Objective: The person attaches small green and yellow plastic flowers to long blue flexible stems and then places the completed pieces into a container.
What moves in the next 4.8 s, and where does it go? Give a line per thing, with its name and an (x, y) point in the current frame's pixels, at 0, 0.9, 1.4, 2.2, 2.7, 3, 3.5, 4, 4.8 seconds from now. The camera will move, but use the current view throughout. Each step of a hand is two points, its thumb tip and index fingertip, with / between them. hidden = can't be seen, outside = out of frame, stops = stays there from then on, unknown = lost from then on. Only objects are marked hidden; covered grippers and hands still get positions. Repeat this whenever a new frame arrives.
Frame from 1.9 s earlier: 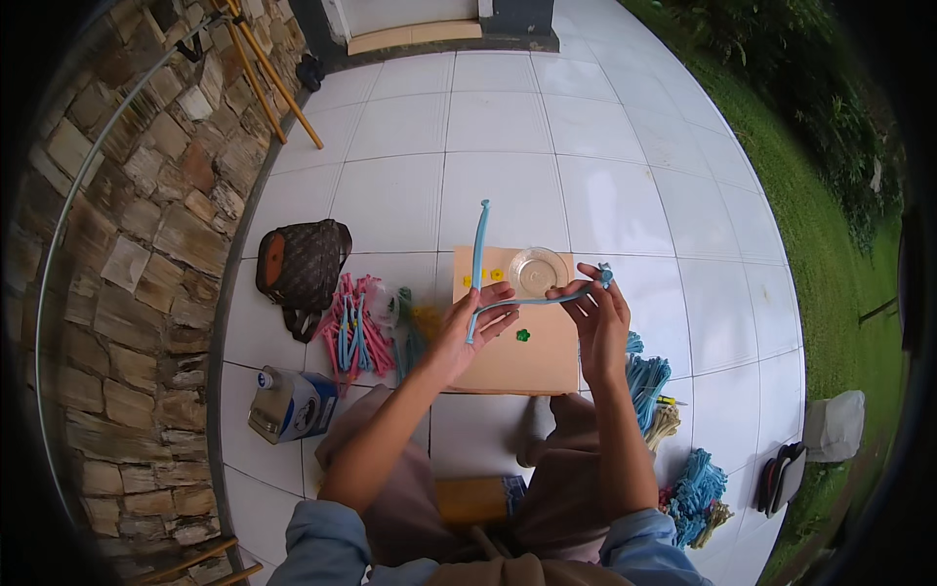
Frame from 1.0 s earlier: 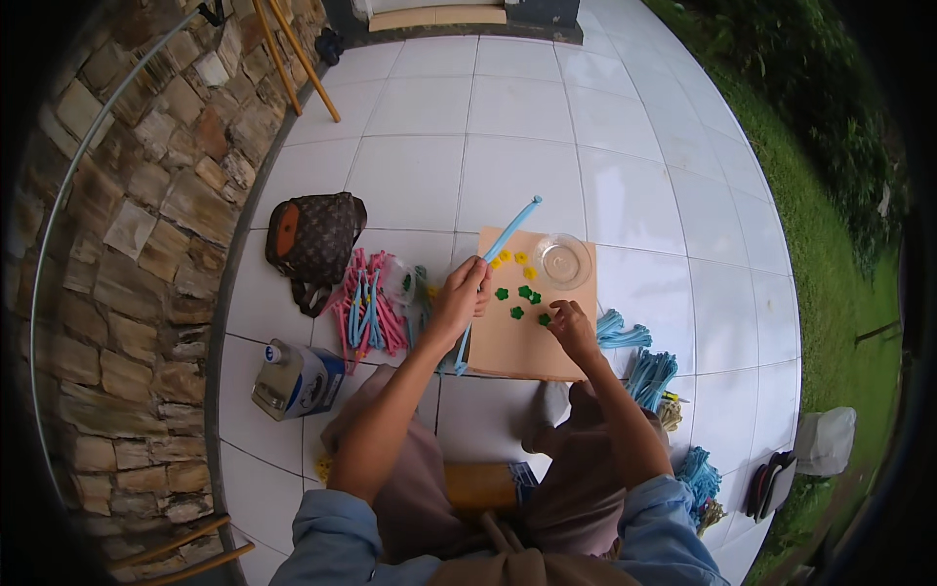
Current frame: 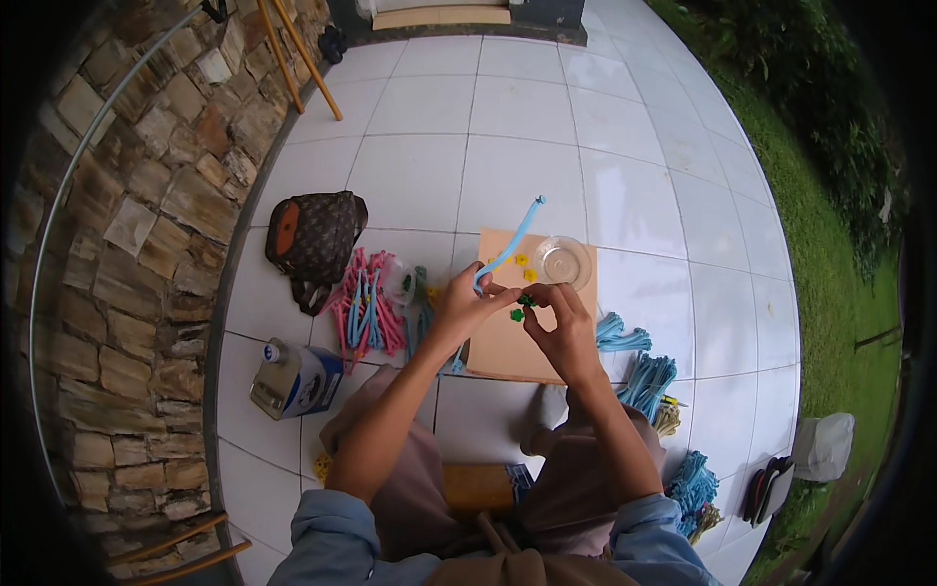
light blue flexible stem: (477, 280) (490, 274) (507, 272) (509, 275) (511, 277) (508, 271) (485, 273) (386, 301) (399, 299)
green plastic flower: (526, 300) (522, 272) (508, 264) (510, 271) (509, 274) (503, 270) (486, 270) hidden hidden
left hand: (517, 292)/(487, 288) (482, 264)/(486, 294) (492, 272)/(497, 293) (496, 279)/(499, 290) (498, 279)/(505, 292) (501, 274)/(509, 283) (473, 273)/(472, 293) (366, 300)/(350, 283) (385, 298)/(385, 287)
right hand: (532, 311)/(535, 291) (534, 280)/(563, 265) (524, 273)/(556, 262) (518, 277)/(553, 262) (509, 270)/(556, 239) (509, 264)/(569, 224) (518, 258)/(545, 208) (395, 309)/(387, 271) (407, 291)/(403, 267)

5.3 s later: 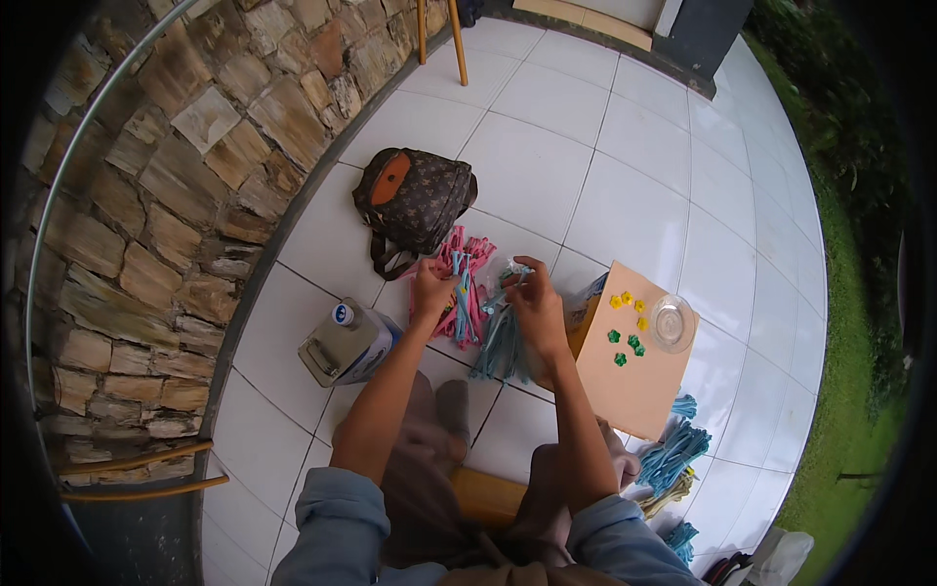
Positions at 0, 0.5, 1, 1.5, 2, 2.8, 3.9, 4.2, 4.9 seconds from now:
light blue flexible stem: (466, 275) (497, 267) (485, 265) (460, 275) (451, 285) (438, 291) hidden hidden hidden
light blue flexible stem: hidden hidden hidden hidden hidden hidden (589, 335) (621, 309) (668, 342)
left hand: (458, 278)/(446, 266) (488, 275)/(473, 267) (472, 267)/(466, 259) (456, 291)/(454, 272) (454, 288)/(440, 263) (489, 355)/(490, 347) (610, 288)/(609, 312) (643, 318)/(648, 305) (663, 342)/(661, 328)
right hand: (512, 291)/(519, 263) (507, 269)/(518, 249) (477, 274)/(492, 245) (455, 272)/(465, 256) (489, 295)/(488, 291) (495, 352)/(500, 338) (622, 348)/(632, 317) (712, 337)/(764, 326) (755, 338)/(752, 294)

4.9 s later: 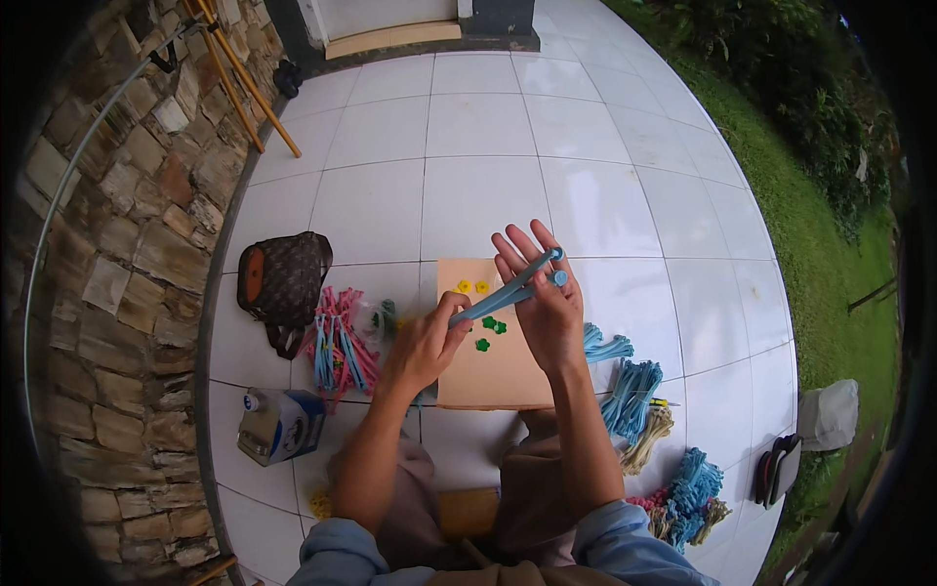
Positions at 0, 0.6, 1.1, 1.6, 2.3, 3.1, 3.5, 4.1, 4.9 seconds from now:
light blue flexible stem: (454, 319) (451, 332) (409, 305) (407, 284) (393, 280) (412, 299) (413, 301) (405, 297) (429, 302)
green plastic flower: (482, 344) (482, 344) (482, 344) (482, 344) (482, 344) (468, 317) (452, 318) (445, 310) (471, 288)
left hand: (468, 318)/(460, 306) (463, 304)/(479, 319) (392, 274)/(410, 281) (408, 273)/(418, 289) (390, 276)/(400, 296) (438, 296)/(418, 310) (448, 304)/(420, 308) (441, 303)/(413, 301) (426, 299)/(431, 323)
right hand: (540, 270)/(532, 223) (517, 245)/(525, 204) (500, 273)/(483, 263) (458, 297)/(449, 291) (503, 296)/(499, 292) (477, 329)/(479, 314) (464, 328)/(466, 311) (464, 326)/(454, 314) (486, 293)/(518, 274)

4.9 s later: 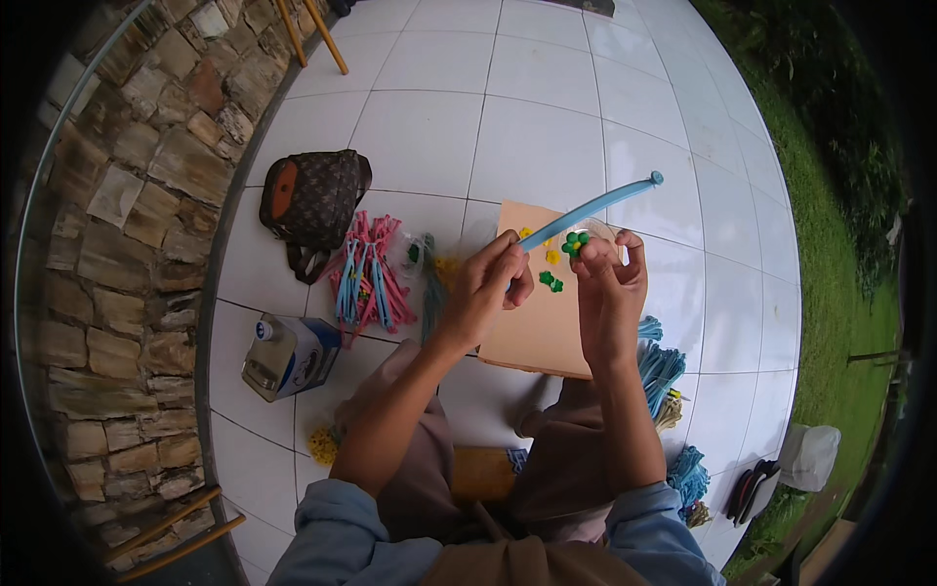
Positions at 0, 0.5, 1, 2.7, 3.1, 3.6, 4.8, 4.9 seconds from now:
light blue flexible stem: (518, 249) (521, 248) (504, 265) (536, 258) (535, 257) (540, 254) (527, 250) (522, 247)
green plastic flower: (574, 243) (552, 242) (580, 233) (547, 247) (543, 252) hidden (533, 241) (530, 242)
left hand: (517, 245)/(515, 273) (520, 245)/(521, 273) (532, 249)/(525, 273) (531, 254)/(525, 277) (536, 263)/(533, 260) (535, 262)/(537, 274) (521, 253)/(518, 267) (516, 249)/(511, 264)
right hand: (587, 252)/(618, 239) (568, 253)/(589, 243) (596, 245)/(600, 243) (561, 253)/(593, 252) (559, 252)/(584, 245) (548, 249)/(603, 226) (543, 241)/(581, 215) (534, 248)/(565, 224)

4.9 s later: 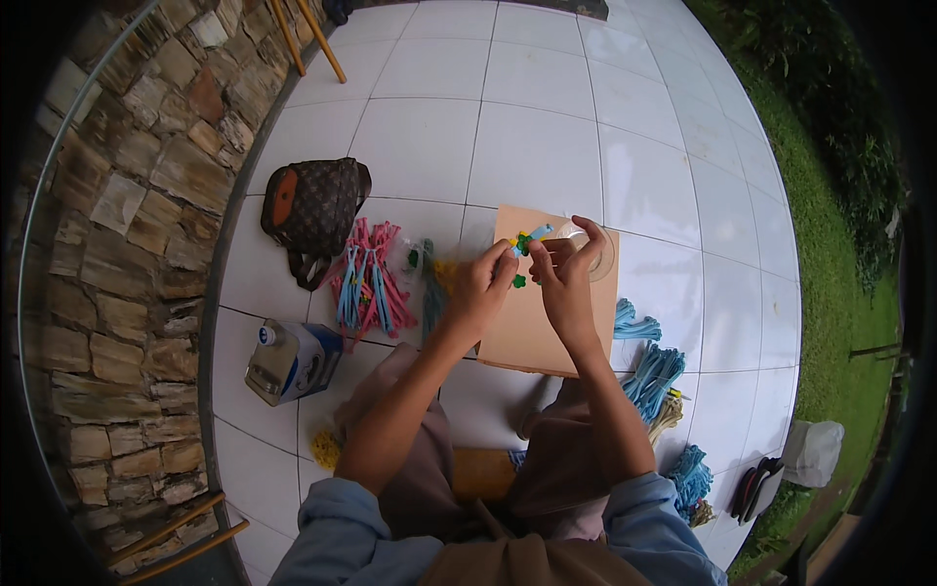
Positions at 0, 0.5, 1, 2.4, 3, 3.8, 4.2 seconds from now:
light blue flexible stem: (518, 249) (524, 250) (522, 249) (355, 227) (341, 280) (372, 272) (366, 281)
green plastic flower: (524, 243) (527, 244) (532, 242) (383, 233) hidden hidden hidden
left hand: (512, 251)/(508, 265) (517, 259)/(516, 252) (512, 250)/(514, 268) (330, 217)/(350, 226) (324, 256)/(323, 263) (392, 292)/(380, 282) (401, 315)/(390, 302)
right hand: (529, 250)/(560, 226) (535, 248)/(572, 226) (538, 243)/(573, 224) (495, 261)/(520, 216) (396, 309)/(382, 282) (405, 303)/(409, 286) (442, 337)/(449, 327)

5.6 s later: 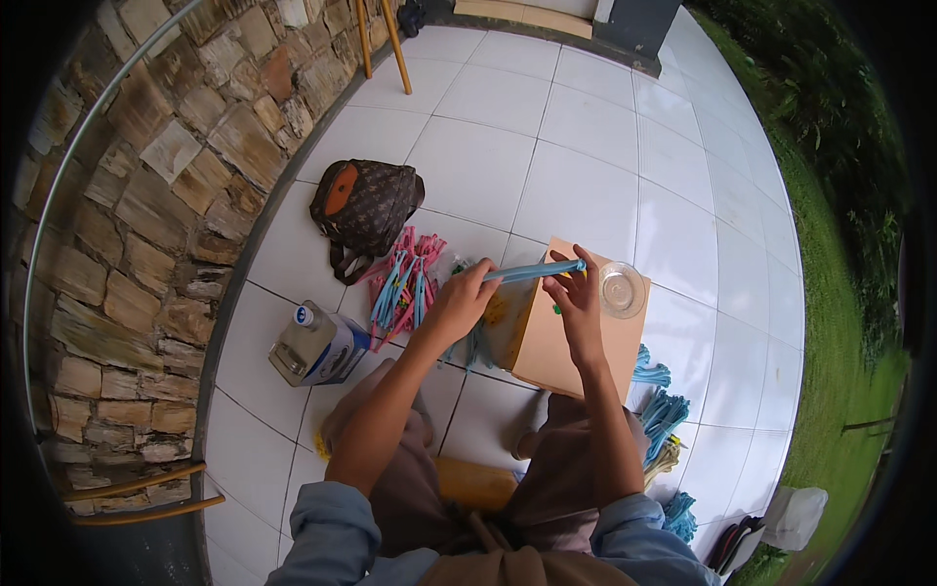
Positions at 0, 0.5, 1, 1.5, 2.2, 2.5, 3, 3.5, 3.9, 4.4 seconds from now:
light blue flexible stem: (488, 275) (500, 278) (566, 318) (527, 269) (520, 270) (524, 274) (517, 274) (506, 273) (522, 263) (546, 272)
green plastic flower: (560, 306) (560, 306) (560, 306) (560, 306) (560, 306) (559, 307) (553, 290) (544, 279) (584, 263) (568, 266)
left hand: (498, 280)/(491, 272) (506, 264)/(506, 283) (570, 316)/(558, 338) (535, 263)/(550, 275) (519, 258)/(518, 280) (524, 266)/(529, 283) (545, 283)/(521, 286) (534, 279)/(512, 283) (525, 257)/(521, 284) (540, 271)/(536, 299)
right hand: (550, 278)/(574, 247) (594, 274)/(611, 246) (629, 281)/(653, 252) (648, 282)/(659, 264) (579, 310)/(585, 293) (558, 318)/(563, 303) (551, 302)/(563, 286) (549, 297)/(550, 284) (587, 272)/(591, 269) (576, 277)/(570, 273)

